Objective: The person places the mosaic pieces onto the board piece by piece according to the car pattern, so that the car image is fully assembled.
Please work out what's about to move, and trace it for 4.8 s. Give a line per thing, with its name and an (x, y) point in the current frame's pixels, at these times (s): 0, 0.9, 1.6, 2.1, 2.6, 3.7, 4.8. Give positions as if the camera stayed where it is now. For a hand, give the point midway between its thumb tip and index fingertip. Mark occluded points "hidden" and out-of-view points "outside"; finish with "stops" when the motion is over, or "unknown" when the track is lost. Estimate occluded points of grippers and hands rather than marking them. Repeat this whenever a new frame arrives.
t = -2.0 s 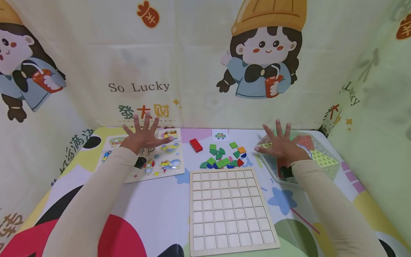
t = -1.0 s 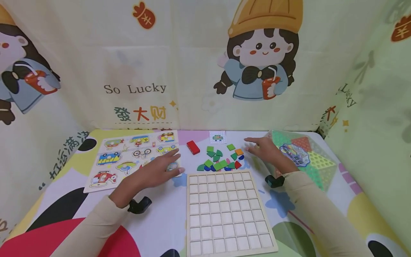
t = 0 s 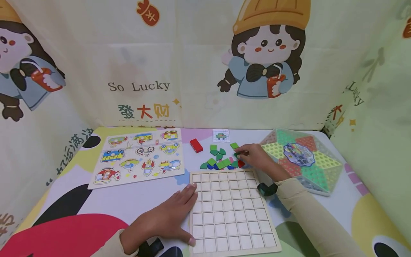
dark green quarter-circle tile: (236, 154) (237, 155) (238, 151) (238, 150) (231, 157) (217, 182) (216, 195)
right hand: (237, 156) (238, 157) (239, 150) (239, 150) (232, 157) (216, 182) (215, 196)

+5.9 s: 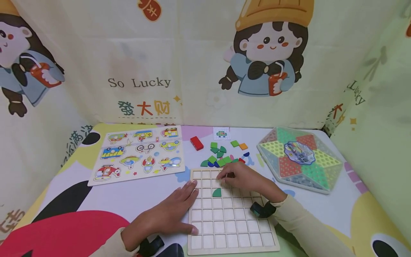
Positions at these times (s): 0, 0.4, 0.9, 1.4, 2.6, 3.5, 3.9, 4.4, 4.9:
light green square tile: (227, 160) (227, 160) (228, 159) (228, 158) (230, 157) (228, 163) (228, 171) (228, 182) (227, 188)
right hand: (220, 182) (225, 167) (228, 158) (227, 157) (230, 158) (229, 162) (229, 170) (229, 181) (227, 188)

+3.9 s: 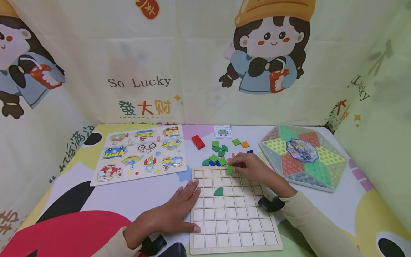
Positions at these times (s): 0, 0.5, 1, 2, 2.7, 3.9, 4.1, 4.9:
light green square tile: (230, 170) (229, 181) (228, 188) (228, 191) stops
right hand: (231, 169) (230, 180) (228, 187) (227, 190) (224, 192) (231, 183) (233, 179) (242, 161)

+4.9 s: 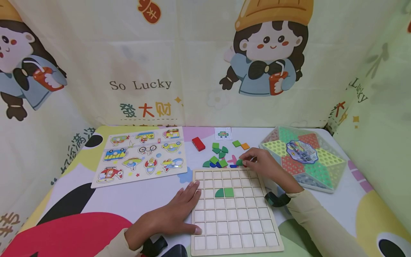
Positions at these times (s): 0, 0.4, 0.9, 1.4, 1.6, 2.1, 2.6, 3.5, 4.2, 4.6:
dark green quarter-circle tile: (240, 163) (240, 162) (238, 162) (238, 162) (239, 162) (239, 161) (241, 154) (241, 163) (238, 179) (236, 188)
right hand: (243, 163) (241, 160) (239, 162) (238, 161) (239, 162) (239, 163) (242, 155) (241, 165) (239, 180) (238, 188)

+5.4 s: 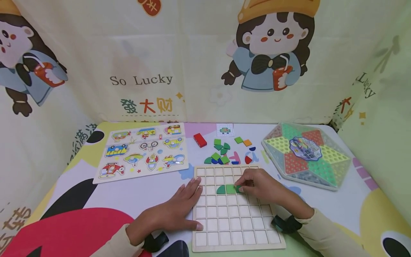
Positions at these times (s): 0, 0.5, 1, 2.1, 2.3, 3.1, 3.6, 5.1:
right hand: (238, 190) (237, 189) (239, 188) (246, 165) (244, 160) (233, 149) (228, 143) (223, 147)

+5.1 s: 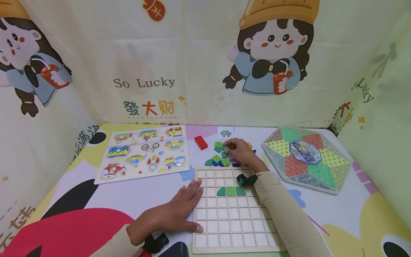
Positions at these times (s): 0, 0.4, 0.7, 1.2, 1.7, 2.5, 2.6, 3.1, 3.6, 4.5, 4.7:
dark green quarter-circle tile: (226, 149) (226, 148) (227, 146) (222, 155) (219, 167) (212, 187) (212, 188) (210, 193) (212, 200) stops
right hand: (224, 149) (225, 149) (226, 146) (221, 157) (218, 169) (211, 190) (211, 191) (210, 195) (211, 201) stops

